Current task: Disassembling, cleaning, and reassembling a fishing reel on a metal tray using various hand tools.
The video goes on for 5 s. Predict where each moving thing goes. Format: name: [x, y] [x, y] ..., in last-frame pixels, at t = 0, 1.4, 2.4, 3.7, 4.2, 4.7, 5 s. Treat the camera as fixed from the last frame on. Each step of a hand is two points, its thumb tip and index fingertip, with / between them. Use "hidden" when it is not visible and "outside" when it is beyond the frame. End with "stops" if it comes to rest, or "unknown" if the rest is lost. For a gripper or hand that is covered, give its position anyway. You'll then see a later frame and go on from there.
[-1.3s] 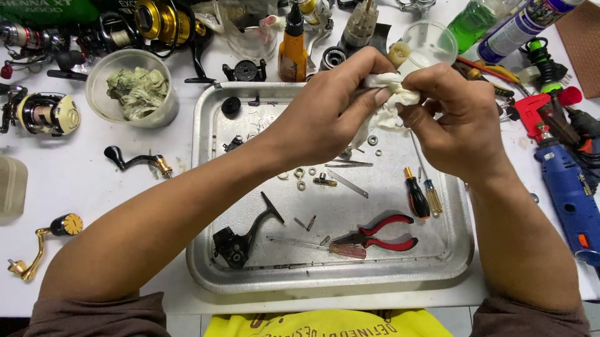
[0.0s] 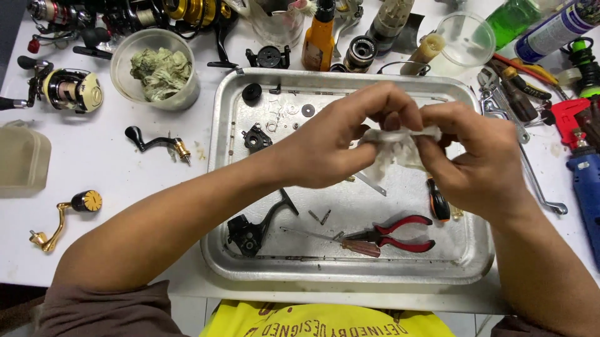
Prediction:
white cleaning rag: [396, 150] [456, 246] [366, 213] [337, 186] [423, 228] [447, 258] [447, 258]
black reel body with foot: [250, 231] [257, 223] [238, 230] [238, 230] [238, 230] [243, 228] [259, 223]
left hand: [376, 147]/[414, 128] [285, 196]/[265, 189] [371, 203]/[379, 192] [339, 157]/[375, 117] [280, 178]/[259, 176] [277, 194]/[249, 206] [298, 176]/[276, 188]
right hand: [418, 135]/[414, 121] [454, 252]/[452, 245] [394, 258]/[372, 126] [354, 188]/[397, 116] [463, 222]/[455, 215] [452, 222]/[453, 185] [402, 212]/[399, 190]

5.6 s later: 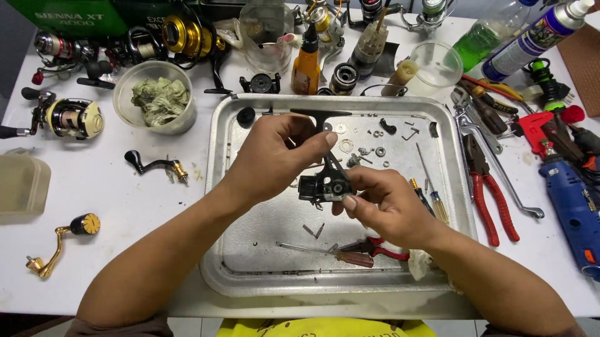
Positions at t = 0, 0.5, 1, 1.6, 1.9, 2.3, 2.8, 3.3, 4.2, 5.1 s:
white cleaning rag: [421, 265] [421, 265] [421, 265] [421, 265] [421, 265] [427, 252] [444, 214] [393, 231] [344, 125] [345, 108]
black reel body with foot: [326, 180] [331, 180] [335, 186] [305, 174] [263, 184] [260, 189] [250, 193] [250, 218] [252, 242] [252, 242]
left hand: [335, 135]/[325, 153] [340, 133]/[326, 145] [344, 145]/[325, 154] [305, 132]/[302, 145] [254, 196]/[255, 169] [247, 211]/[255, 199] [234, 207]/[237, 187] [250, 188]/[244, 176] [353, 152]/[344, 120] [307, 122]/[303, 117]
right hand: [345, 201]/[333, 200] [358, 182]/[323, 181] [355, 194]/[322, 176] [378, 158]/[349, 141] [412, 216]/[407, 191] [433, 268]/[431, 242] [452, 215]/[462, 199] [375, 212]/[371, 202] [341, 110]/[339, 101] [333, 124]/[343, 88]

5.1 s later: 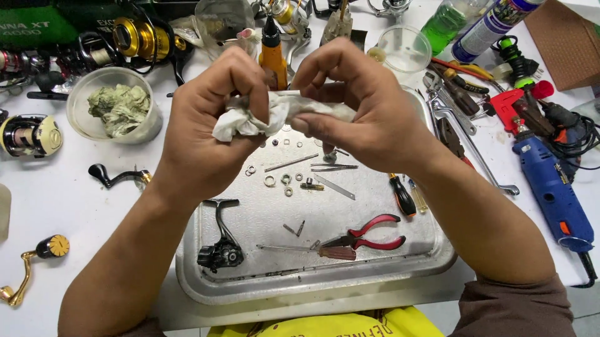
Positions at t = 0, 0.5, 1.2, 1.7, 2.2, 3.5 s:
white cleaning rag: [274, 113] [257, 115] [256, 121] [308, 126] [322, 146] [427, 124]
left hand: [267, 123]/[259, 118] [253, 111]/[268, 119] [280, 117]/[292, 92] [321, 145]/[323, 87] [333, 152]/[321, 75] [269, 157]/[281, 116]
right hand: [292, 123]/[300, 84] [292, 118]/[293, 91] [280, 137]/[271, 79] [345, 140]/[340, 104] [337, 139]/[334, 131] [431, 129]/[436, 100]

